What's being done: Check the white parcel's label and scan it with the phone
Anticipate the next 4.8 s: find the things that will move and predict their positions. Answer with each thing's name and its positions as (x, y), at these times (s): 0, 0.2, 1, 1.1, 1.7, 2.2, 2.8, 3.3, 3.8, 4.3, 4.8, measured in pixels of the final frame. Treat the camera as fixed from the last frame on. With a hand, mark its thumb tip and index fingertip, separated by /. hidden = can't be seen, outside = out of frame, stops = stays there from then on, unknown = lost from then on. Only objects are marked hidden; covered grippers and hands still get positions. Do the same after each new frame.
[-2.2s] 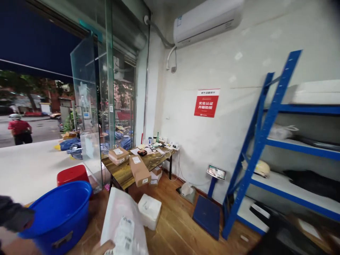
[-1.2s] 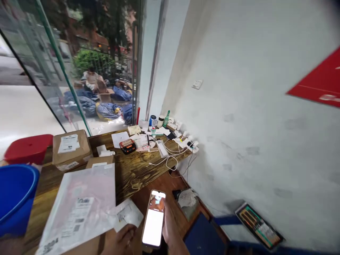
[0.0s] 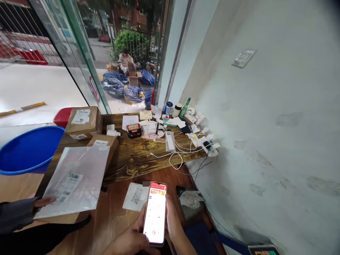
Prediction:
white foam parcel box: (137, 197) (137, 197) (137, 197) (137, 197) (137, 197) (137, 197) (137, 197) (137, 197) (137, 197) (142, 198) (138, 206)
smartphone: (156, 214) (154, 215) (158, 206) (155, 203) (146, 207) (145, 209) (145, 210) (145, 210) (150, 206) (159, 198) (155, 201)
left hand: (145, 248)/(149, 199) (142, 246)/(151, 202) (155, 217)/(153, 199) (153, 214)/(151, 197) (145, 214)/(146, 202) (142, 218)/(142, 204) (142, 218)/(144, 204) (142, 214)/(144, 204) (145, 211)/(147, 202) (158, 206)/(157, 191) (141, 221)/(145, 207)

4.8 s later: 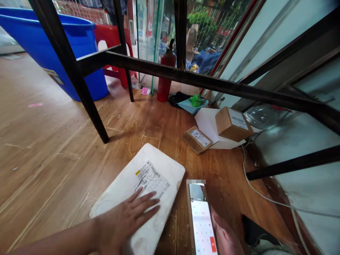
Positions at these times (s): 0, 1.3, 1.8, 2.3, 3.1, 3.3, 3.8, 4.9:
smartphone: (202, 222) hidden (180, 215) (179, 213) (189, 196) (186, 189) stops
left hand: outside/(162, 215) (152, 175)/(153, 176) (156, 174)/(156, 169) (156, 197)/(157, 182) (129, 188)/(135, 188) (139, 185)/(143, 181) (144, 177)/(146, 175) (144, 173)/(145, 175)

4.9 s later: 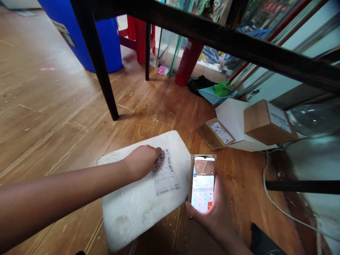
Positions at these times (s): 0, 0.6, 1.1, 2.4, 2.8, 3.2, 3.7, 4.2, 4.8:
smartphone: (203, 186) (203, 187) (203, 187) (212, 201) (209, 198) (202, 199) (202, 200) (193, 188) (183, 175)
left hand: (155, 159)/(155, 160) (157, 160)/(155, 160) (153, 157)/(154, 160) (143, 169)/(146, 169) (139, 176)/(145, 170) (154, 167)/(149, 170) (151, 163)/(150, 171) (151, 164)/(150, 173) (128, 213)/(134, 203)
right hand: (188, 195)/(202, 174) (187, 195)/(205, 173) (188, 195)/(207, 171) (197, 206)/(216, 182) (195, 204)/(212, 179) (189, 207)/(207, 179) (190, 211)/(207, 181) unknown

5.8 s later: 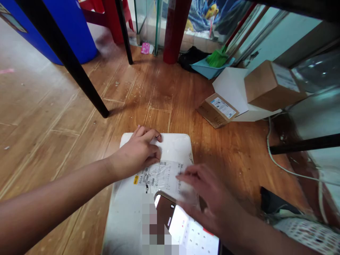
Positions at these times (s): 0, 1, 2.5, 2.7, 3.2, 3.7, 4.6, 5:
right hand: (181, 200)/(174, 179) (162, 160)/(162, 165) (162, 161)/(162, 166) (162, 161)/(162, 166) (162, 162)/(166, 152) (160, 160)/(165, 158) (161, 160)/(161, 162) (160, 160)/(161, 162)

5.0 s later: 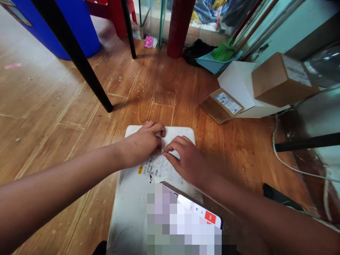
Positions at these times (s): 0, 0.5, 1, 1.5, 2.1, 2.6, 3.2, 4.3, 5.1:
smartphone: (185, 217) (185, 217) (185, 217) (185, 217) (185, 217) (185, 217) (185, 217) (180, 215) (189, 195)
left hand: (160, 149)/(156, 152) (160, 149)/(157, 153) (161, 148)/(158, 153) (160, 148)/(158, 152) (159, 160)/(160, 159) (159, 161)/(162, 158) (159, 164)/(161, 160) (151, 162)/(153, 159) (174, 242)/(176, 184)
right hand: (164, 152)/(165, 155) (165, 152)/(165, 155) (165, 152)/(164, 154) (164, 152)/(165, 154) (167, 152)/(165, 150) (165, 152)/(165, 155) (166, 154)/(168, 153) (173, 234)/(174, 186) (186, 203)/(197, 174)

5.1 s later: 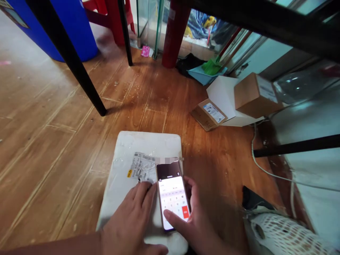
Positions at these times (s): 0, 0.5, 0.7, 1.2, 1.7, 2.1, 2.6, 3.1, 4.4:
left hand: (157, 240)/(161, 185) (156, 226)/(163, 181) (156, 226)/(163, 182) (155, 225)/(162, 181) (156, 226)/(163, 181) (156, 225)/(163, 181) (158, 229)/(163, 180) (161, 234)/(163, 181) (155, 226)/(163, 180)
right hand: (170, 203)/(182, 177) (178, 188)/(183, 176) (185, 200)/(183, 176) (182, 228)/(175, 202) (186, 228)/(181, 206) (188, 226)/(178, 202) (177, 232)/(169, 202) (184, 217)/(179, 193) (186, 232)/(176, 217)

